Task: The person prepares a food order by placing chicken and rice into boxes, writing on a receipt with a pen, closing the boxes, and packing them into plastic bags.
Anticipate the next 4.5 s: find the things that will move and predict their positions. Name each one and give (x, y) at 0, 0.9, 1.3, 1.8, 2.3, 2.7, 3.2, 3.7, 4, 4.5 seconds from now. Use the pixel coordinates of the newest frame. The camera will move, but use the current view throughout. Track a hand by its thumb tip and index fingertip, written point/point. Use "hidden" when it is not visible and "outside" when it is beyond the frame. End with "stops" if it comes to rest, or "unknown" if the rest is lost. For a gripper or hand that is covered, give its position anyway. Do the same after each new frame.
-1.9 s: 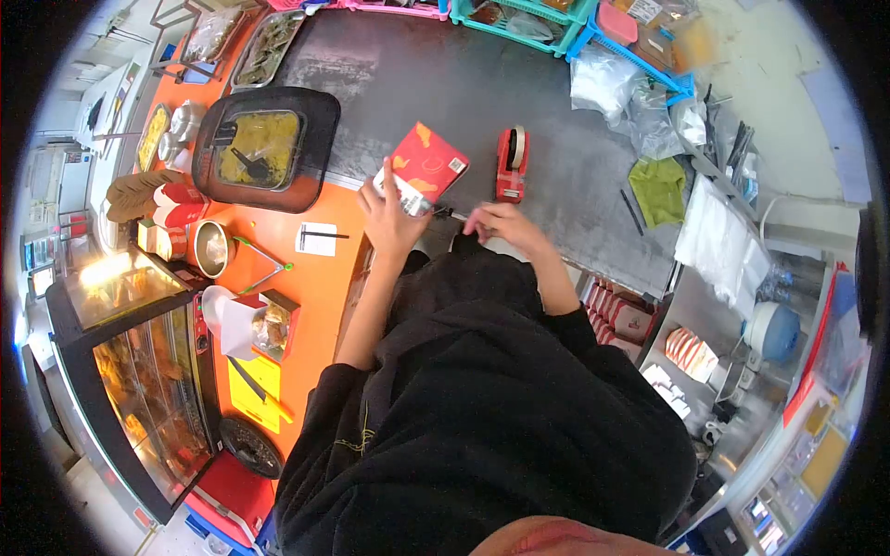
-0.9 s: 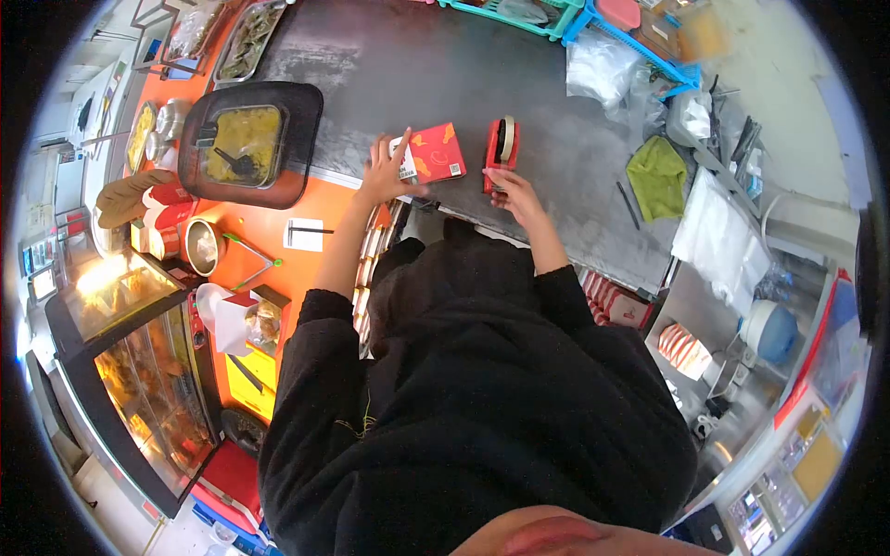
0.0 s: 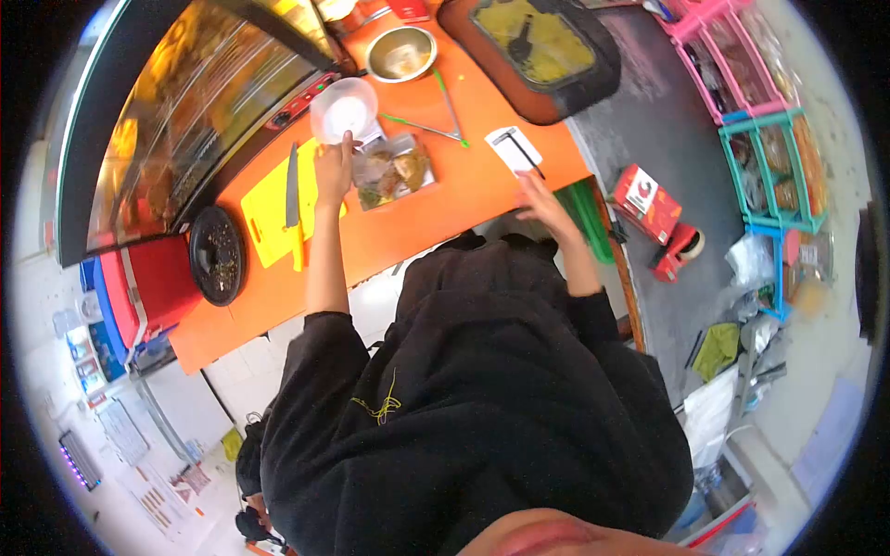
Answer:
red takeaway food box: (389, 170) (396, 174) (395, 180) (392, 177) (398, 175) (427, 164) (570, 184) (691, 283) (694, 238) (653, 204)
left hand: (349, 136)/(358, 146) (361, 189)/(347, 166) (376, 211)/(370, 162) (376, 199)/(376, 167) (393, 202)/(378, 154) (416, 188)/(391, 141) (558, 211)/(594, 166) (687, 313)/(735, 280) (698, 287)/(744, 250) (707, 257)/(726, 216)
right hand: (524, 178)/(516, 174) (403, 160)/(410, 124) (412, 197)/(370, 161) (405, 195)/(374, 165) (389, 182)/(385, 154) (426, 185)/(425, 207) (576, 212)/(557, 208) (692, 312)/(691, 306) (708, 333)/(695, 338) (698, 429)/(703, 426)

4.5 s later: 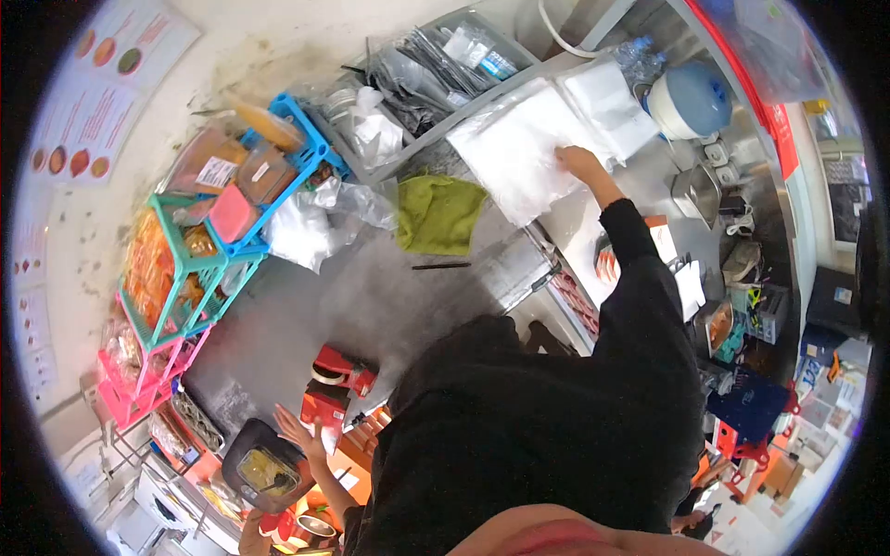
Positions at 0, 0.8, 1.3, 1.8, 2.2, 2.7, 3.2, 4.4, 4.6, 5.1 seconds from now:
clear plastic carrier bag: (517, 156) (517, 156) (524, 151) (504, 331) (380, 429) (330, 452) (311, 481) (393, 387) (429, 384) (400, 299)
left hand: (322, 417)/(279, 406) (353, 339)/(333, 312) (346, 382)/(335, 360) (462, 314)/(458, 276) (353, 487)/(335, 463) (325, 479)/(330, 474) (329, 501)/(319, 494) (340, 418)/(331, 412) (397, 438)/(387, 423) (372, 347)/(365, 344)
right hand: (561, 161)/(556, 151) (569, 138)/(553, 121) (565, 138)/(559, 133) (568, 271)/(528, 264) (460, 384)/(440, 356) (333, 443)/(322, 433) (338, 503)/(346, 501) (455, 381)/(416, 363) (499, 371)/(463, 354) (442, 280)/(429, 264)

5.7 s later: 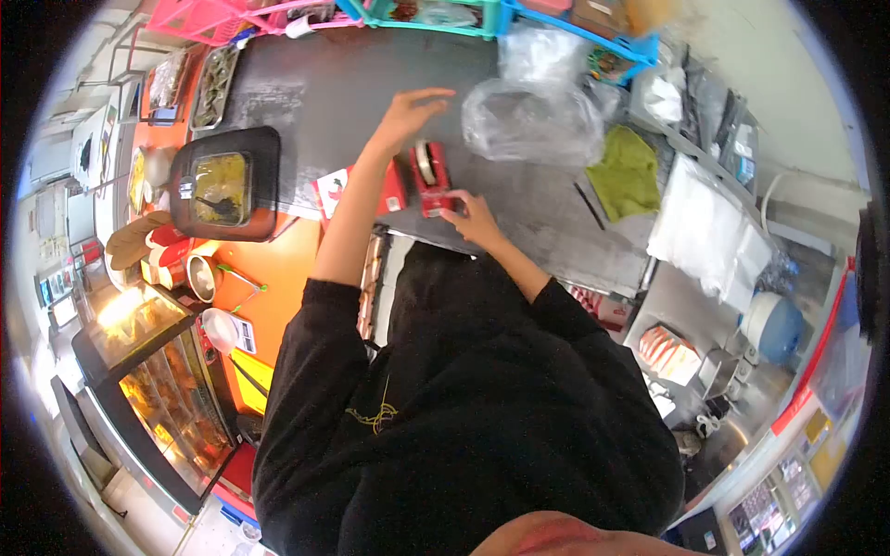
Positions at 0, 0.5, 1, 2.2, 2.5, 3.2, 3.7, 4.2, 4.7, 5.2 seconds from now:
white paper receipt: (298, 26) (298, 26) (309, 54) (315, 256) (316, 260) (358, 236) (367, 190) (376, 185) (362, 187) (359, 193)
left hand: (443, 105)/(450, 96) (289, 52)/(291, 51) (309, 55)/(312, 50) (314, 253)/(317, 225) (324, 266)/(304, 229) (349, 256)/(340, 239) (380, 219)/(361, 231) (379, 221)/(360, 226) (314, 188)/(332, 187) (320, 193)/(338, 190)
right hand: (444, 211)/(448, 203) (436, 230)/(438, 228) (458, 221)/(451, 220) (421, 213)/(419, 215) (435, 233)/(433, 240) (386, 217)/(408, 223) (377, 165)/(381, 150) (373, 157)/(363, 140) (357, 172)/(390, 138) (364, 169)/(366, 161)

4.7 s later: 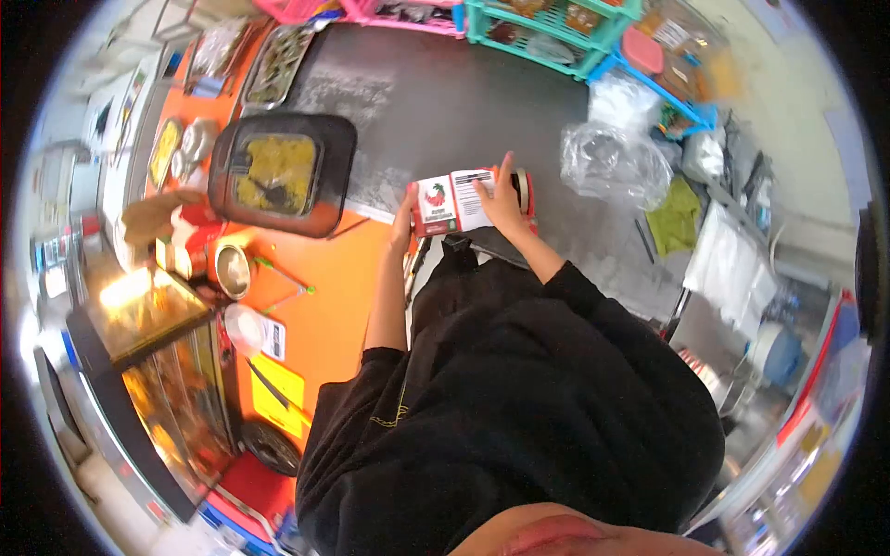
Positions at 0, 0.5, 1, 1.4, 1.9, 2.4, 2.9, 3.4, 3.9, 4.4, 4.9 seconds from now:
red takeaway food box: (456, 202) (457, 203) (456, 177) (576, 270) (659, 381) (648, 379) (631, 297) (610, 257) (586, 254) (570, 234) (593, 241)
clear plastic carrier bag: (615, 165) (615, 165) (615, 165) (615, 165) (623, 182) (607, 207) (619, 227) (576, 216) (578, 210) (580, 215) (612, 244)
white paper receipt: (474, 197) (453, 188) (456, 162) (566, 253) (639, 355) (627, 378) (640, 298) (620, 263) (595, 257) (576, 231) (600, 240)
left hand: (412, 189)/(425, 193) (434, 196)/(441, 196) (488, 179)/(493, 161) (581, 206)/(587, 184) (646, 257)/(652, 232) (611, 258)/(623, 228) (586, 264)/(609, 239) (569, 254)/(590, 225) (562, 259)/(568, 218) (561, 254)/(571, 216) (585, 269)/(586, 231)
right hand: (471, 182)/(503, 155) (484, 180)/(477, 173) (510, 224)/(526, 191) (618, 339)/(633, 307) (661, 417)/(671, 394) (667, 422)/(669, 396) (678, 323)/(671, 291) (648, 273)/(641, 254) (634, 262)/(625, 237) (640, 242)/(639, 231) (661, 282)/(667, 269)

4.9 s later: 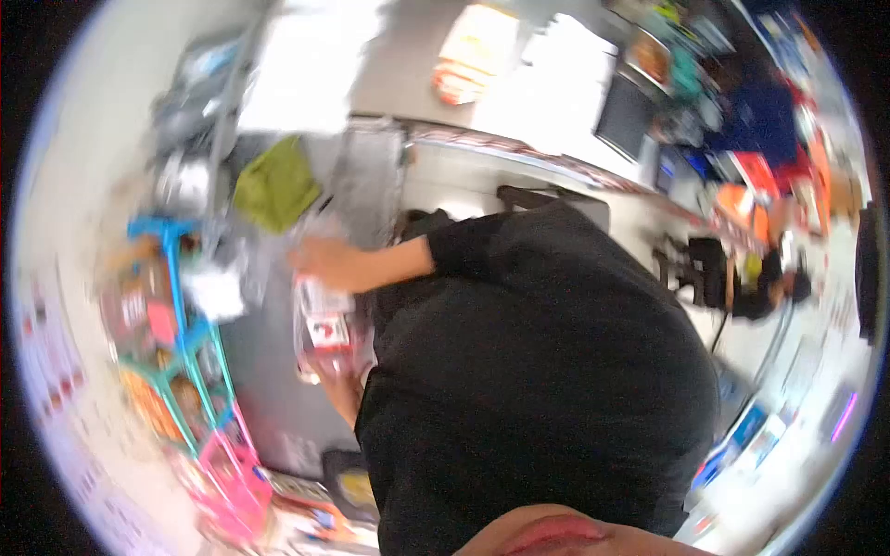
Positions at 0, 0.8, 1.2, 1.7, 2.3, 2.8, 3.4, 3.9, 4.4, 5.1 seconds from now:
red takeaway food box: (325, 314) (321, 326) (319, 297) stops
clear plastic carrier bag: (317, 299) (312, 343) (304, 315) (294, 312) (301, 298) stops
white paper receipt: (324, 296) (317, 313) (317, 280) stops
thin clear plastic glove: hidden hidden hidden (181, 190) (165, 181) (147, 139) (135, 248) (148, 317) (176, 337) (195, 396)
thin clear plastic glove: hidden hidden hidden hidden hidden hidden (121, 195) (150, 201) (174, 206) (169, 198)
left hand: (339, 362)/(313, 351) (295, 425)/(250, 430) (277, 402)/(237, 401) (263, 403)/(238, 395) (248, 389)/(229, 378) (245, 394)/(237, 384) (136, 289)/(142, 287) (152, 312)/(152, 324) (176, 378)/(176, 375) (187, 428)/(185, 420)
right hand: (313, 282)/(299, 273) (257, 328)/(269, 337) (249, 302)/(271, 297) (187, 174)/(170, 174) (159, 159)/(162, 154) (149, 119)/(147, 127) (131, 195)/(129, 213) (154, 323)/(132, 300) (176, 160)/(177, 154) (182, 210)/(181, 206)

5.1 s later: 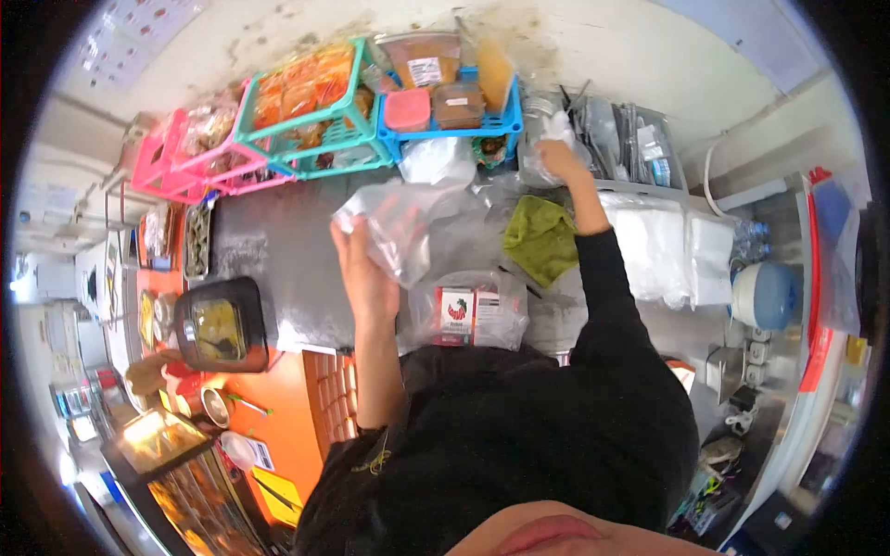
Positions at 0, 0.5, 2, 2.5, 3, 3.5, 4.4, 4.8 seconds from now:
red takeaway food box: (473, 317) (473, 317) (473, 317) (473, 317) (473, 317) (473, 317) (471, 286) (450, 281)
clear plastic carrier bag: (470, 310) (470, 310) (454, 317) (469, 310) (453, 314) (454, 321) (473, 289) (448, 282)
thin clear plastic glove: (392, 222) (498, 283) (411, 303) hidden hidden hidden hidden hidden
left hand: (358, 219)/(356, 203) (429, 316)/(405, 274) (439, 337)/(435, 296) (435, 308)/(431, 291) (453, 337)/(450, 301) (465, 329)/(474, 315) (474, 297)/(477, 286) (450, 293)/(447, 288)
right hand: (538, 152)/(539, 147) (499, 315)/(506, 300) (464, 324)/(479, 292) (509, 294)/(493, 294) (462, 311)/(472, 291) (425, 344)/(426, 320) (497, 319)/(504, 305) (541, 152)/(541, 148)

